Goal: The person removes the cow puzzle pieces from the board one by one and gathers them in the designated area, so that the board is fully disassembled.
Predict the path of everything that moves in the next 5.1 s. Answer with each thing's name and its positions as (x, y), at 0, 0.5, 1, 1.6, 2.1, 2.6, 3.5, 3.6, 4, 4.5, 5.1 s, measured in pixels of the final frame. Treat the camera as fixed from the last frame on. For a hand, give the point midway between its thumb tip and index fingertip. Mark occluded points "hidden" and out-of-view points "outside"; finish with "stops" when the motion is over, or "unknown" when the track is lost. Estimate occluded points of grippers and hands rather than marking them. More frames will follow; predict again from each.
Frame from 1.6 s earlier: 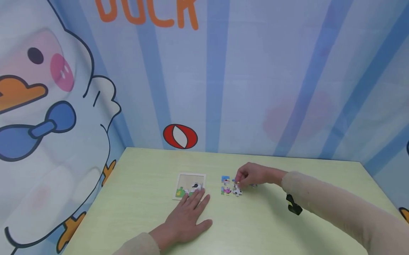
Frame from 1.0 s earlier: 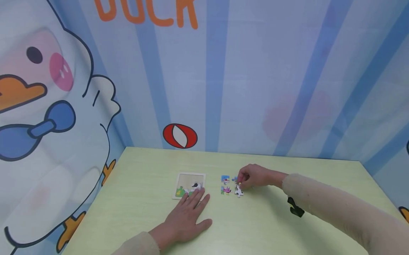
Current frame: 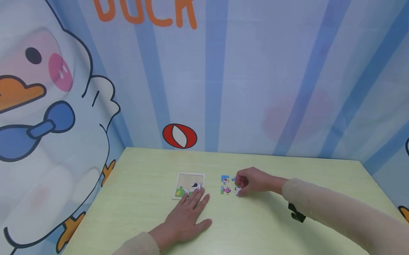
right hand: (235, 185) (235, 187) (231, 181) (211, 175) (201, 172) (197, 176) (195, 181) stops

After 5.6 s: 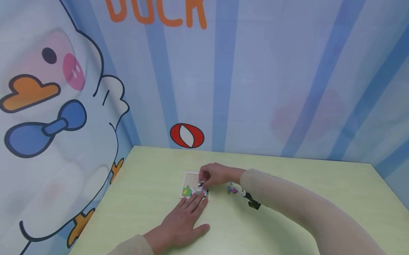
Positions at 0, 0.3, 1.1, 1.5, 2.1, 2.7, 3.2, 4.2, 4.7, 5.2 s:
white puzzle piece with a large black spot: (202, 184) (202, 186) (206, 181) (213, 180) (225, 179) (236, 180) (246, 180) (257, 185) (258, 192) (258, 193)
right hand: (202, 181) (201, 182) (205, 175) (212, 174) (223, 175) (234, 175) (243, 175) (254, 180) (253, 187) (254, 187)

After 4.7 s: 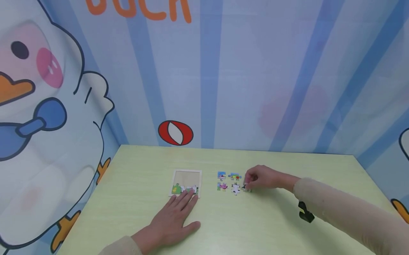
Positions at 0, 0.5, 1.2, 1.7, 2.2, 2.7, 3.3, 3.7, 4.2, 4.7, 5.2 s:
right hand: (242, 182) (244, 182) (245, 183) (246, 185) (245, 185) (237, 182) (210, 174) (201, 172) (190, 171) (183, 172) (180, 176)

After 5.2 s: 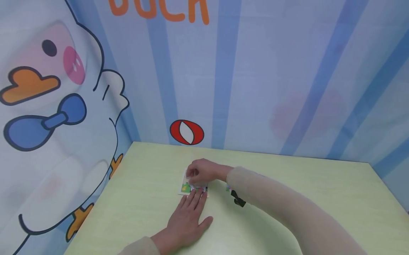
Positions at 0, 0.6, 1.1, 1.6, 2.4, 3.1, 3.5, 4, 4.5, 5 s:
green and yellow corner puzzle piece: (186, 188) (186, 188) (186, 187) (186, 188) (186, 187) (185, 188) (190, 185) (203, 183) (216, 186) (225, 186)
right hand: (190, 176) (189, 179) (190, 179) (190, 180) (189, 179) (188, 179) (192, 175) (203, 174) (216, 176) (224, 177)

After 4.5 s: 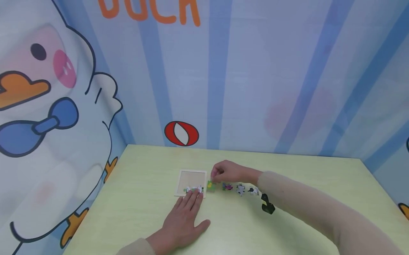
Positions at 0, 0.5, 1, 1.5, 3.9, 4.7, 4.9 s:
green and yellow corner puzzle piece: (212, 186) (220, 186) (224, 189) (227, 194) (227, 200) stops
right hand: (212, 176) (220, 176) (224, 179) (226, 185) (227, 195) (223, 185) (218, 180)

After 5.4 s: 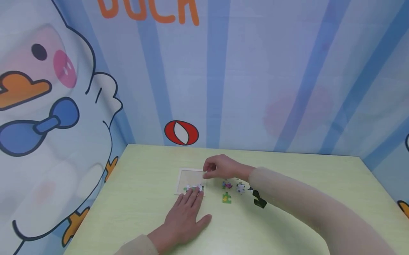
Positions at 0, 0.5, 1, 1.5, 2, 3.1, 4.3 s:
right hand: (204, 172) (193, 173) (190, 179) stops

